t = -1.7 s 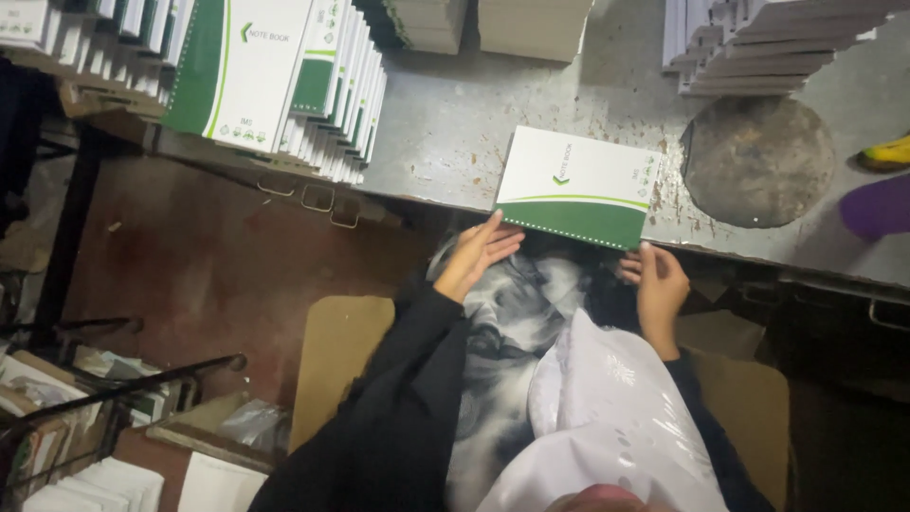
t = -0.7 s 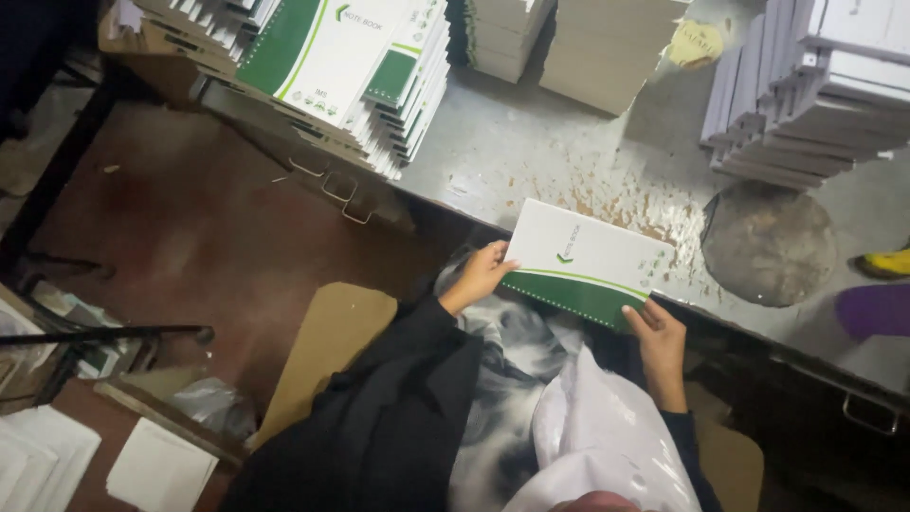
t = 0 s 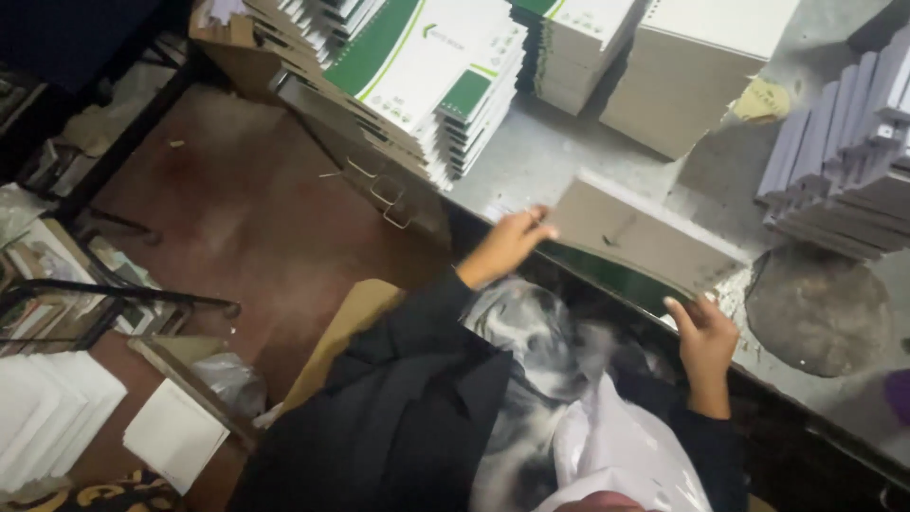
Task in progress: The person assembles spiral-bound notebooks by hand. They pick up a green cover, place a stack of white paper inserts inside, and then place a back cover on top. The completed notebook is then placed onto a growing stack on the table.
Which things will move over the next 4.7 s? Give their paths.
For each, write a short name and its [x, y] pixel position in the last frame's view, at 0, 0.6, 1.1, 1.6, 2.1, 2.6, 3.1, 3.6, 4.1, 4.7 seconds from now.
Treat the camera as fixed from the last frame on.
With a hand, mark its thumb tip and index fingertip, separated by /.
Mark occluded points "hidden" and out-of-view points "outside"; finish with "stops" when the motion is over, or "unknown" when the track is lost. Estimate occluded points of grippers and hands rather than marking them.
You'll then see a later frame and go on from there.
green and white notebook: [637, 247] [438, 31] [425, 32] stops
green and white notebook cover: [576, 7] [576, 7] [576, 7] outside outside [557, 260] [529, 228] [526, 186] [537, 169] [537, 169]
white punched back cover: [722, 17] [722, 17] [722, 17] [722, 17] [722, 17] [722, 17] outside [731, 203] [650, 266] [654, 263]
left hand: [556, 227]/[551, 209] [364, 11]/[353, 1] [350, 14]/[345, 10] [338, 73]/[329, 50] [309, 166]/[328, 156] [532, 268]/[527, 225] [490, 241]/[485, 233] [506, 228]/[488, 218] [500, 226]/[490, 228] [595, 276]/[606, 253]
right hand: [670, 304]/[679, 303] [477, 90]/[497, 88] [459, 75]/[485, 77] [597, 40]/[588, 3] outside [566, 233]/[553, 222] [692, 46]/[694, 30] [817, 244]/[797, 254] [712, 301]/[694, 301] outside

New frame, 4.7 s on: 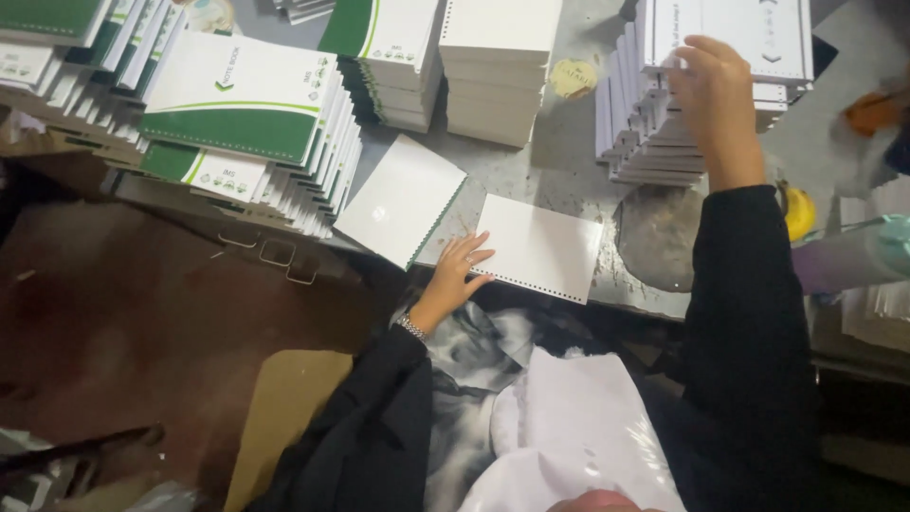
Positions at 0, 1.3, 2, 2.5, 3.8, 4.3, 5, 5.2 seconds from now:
stack of white paper inserts: [732, 26] hidden [458, 276] [443, 257] [543, 262] [547, 257] stops
left hand: [494, 277]/[495, 253] [467, 257]/[484, 249] [431, 287]/[430, 271] [403, 275]/[401, 253] [485, 248]/[490, 235] [487, 244]/[493, 228] [482, 240]/[490, 222] [484, 241]/[489, 218]

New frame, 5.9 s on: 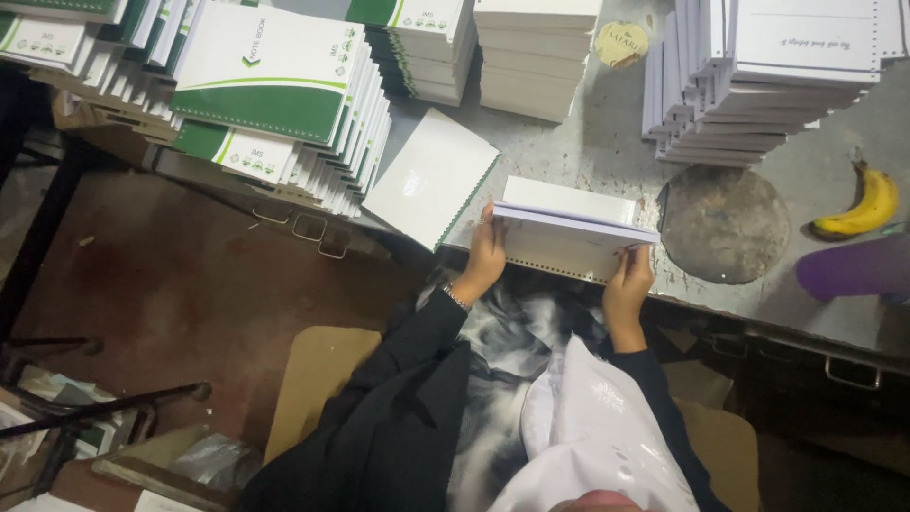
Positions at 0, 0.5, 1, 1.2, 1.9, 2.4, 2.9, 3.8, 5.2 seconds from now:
stack of white paper inserts: [574, 232] [578, 236] [566, 230] [566, 228] [568, 225] [567, 223] [568, 222] [568, 215] [568, 211]
left hand: [505, 220]/[509, 199] [508, 217]/[513, 205] [514, 221]/[503, 206] [515, 224]/[504, 210] [501, 220]/[502, 210] [500, 223]/[502, 209] [498, 222]/[500, 207] [503, 267]/[489, 230] [502, 258]/[497, 234]
right hand: [626, 253]/[628, 235] [629, 254]/[632, 240] [616, 253]/[630, 238] [616, 255]/[628, 239] [631, 245]/[633, 242] [628, 248]/[630, 241] [626, 247]/[625, 247] [608, 286]/[631, 256] [607, 283]/[624, 262]

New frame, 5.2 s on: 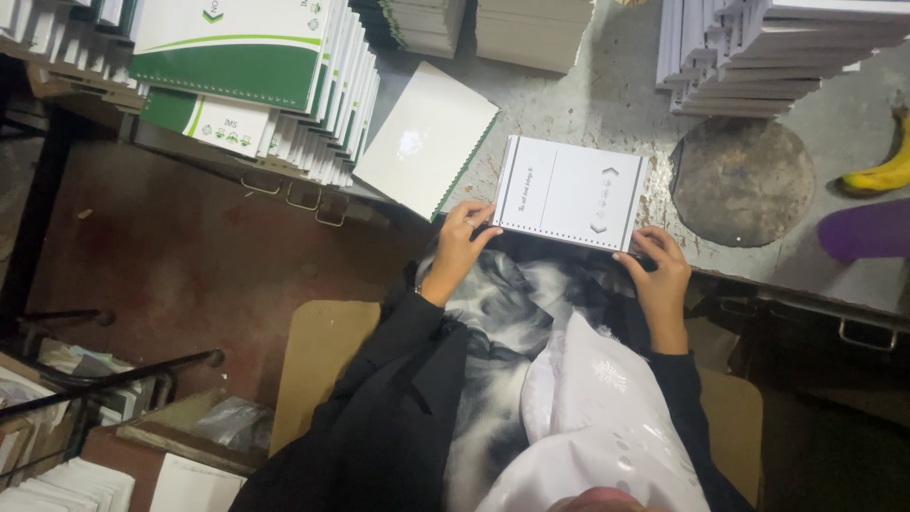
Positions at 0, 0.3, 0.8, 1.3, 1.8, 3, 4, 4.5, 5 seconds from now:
green and white notebook cover: [427, 139] [427, 139] [424, 139] [491, 123] [548, 217] [574, 190] stops
left hand: [502, 230]/[496, 204] [502, 229]/[495, 204] [434, 220]/[428, 183] [423, 217]/[424, 195] [505, 248]/[499, 243] [499, 188]/[495, 184] [498, 188]/[494, 185] [499, 189]/[495, 187] [467, 208]/[457, 188]
right hand: [614, 254]/[633, 231] [613, 254]/[633, 230] [624, 248]/[655, 216] [546, 271]/[551, 237] [625, 249]/[634, 230] [626, 207]/[646, 194] [625, 207]/[644, 194] [625, 207]/[644, 195] [640, 238]/[685, 216]

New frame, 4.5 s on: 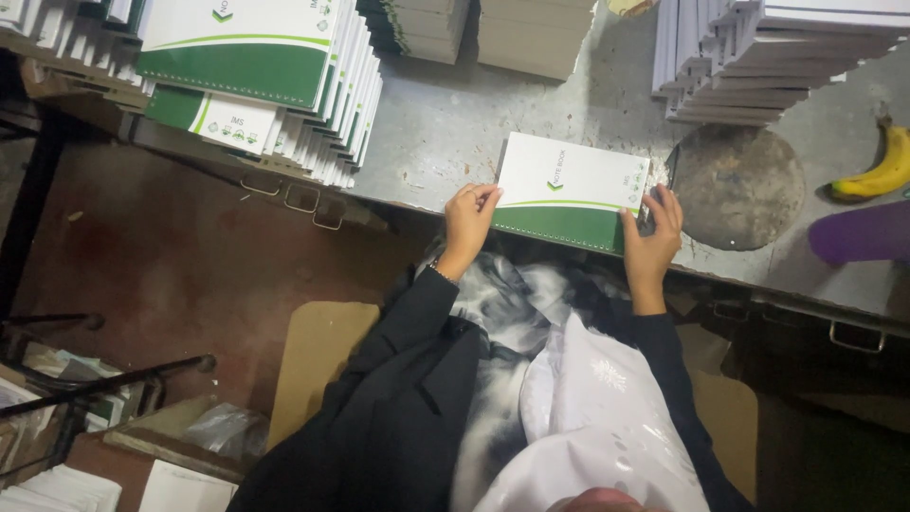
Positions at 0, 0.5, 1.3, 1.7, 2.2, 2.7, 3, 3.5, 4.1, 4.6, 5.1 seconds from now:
green and white notebook cover: [570, 193] [568, 190] [567, 186] [568, 189] [553, 221] [554, 224] [538, 249] [504, 264] [412, 235] [221, 6] [198, 25]
left hand: [500, 191]/[496, 189] [470, 209]/[459, 189] [487, 216]/[497, 228] [493, 219]/[498, 228] [486, 253]/[488, 255] [500, 232]/[500, 233] [488, 254]/[482, 251] [428, 260]/[431, 238] [298, 211]/[326, 202] [118, 177]/[191, 128] [128, 111]/[160, 107]
right hand: [622, 210]/[641, 198] [638, 238]/[681, 217] [572, 244]/[575, 217] [572, 244]/[574, 220] [569, 271]/[563, 252] [584, 273]/[594, 252] [600, 266]/[607, 258] [563, 221]/[542, 219] [420, 207]/[407, 197] [282, 28]/[290, 47] [225, 41]/[244, 62]

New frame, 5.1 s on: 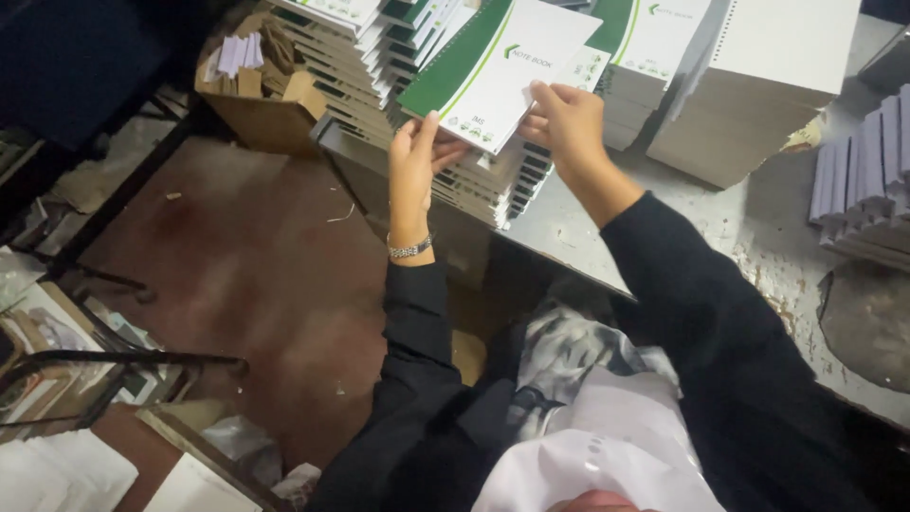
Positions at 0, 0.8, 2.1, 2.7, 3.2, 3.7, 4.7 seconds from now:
green and white notebook cover: [647, 28] [647, 28] [676, 306] [603, 242] [599, 238] [595, 226] [606, 224]
white punched back cover: [785, 34] [785, 34] [785, 34] [790, 28] [805, 277] [740, 303] [730, 292]
left hand: [434, 117]/[444, 120] [436, 118]/[436, 123] [657, 291]/[647, 242] [576, 258]/[569, 246] [572, 280]/[558, 267] [574, 272]/[557, 275] [681, 314]/[690, 289]
right hand: [536, 84]/[539, 104] [644, 72]/[647, 45] [688, 250]/[670, 251] [790, 79]/[782, 84] [897, 324]/[863, 329] [822, 332]/[811, 336] outside

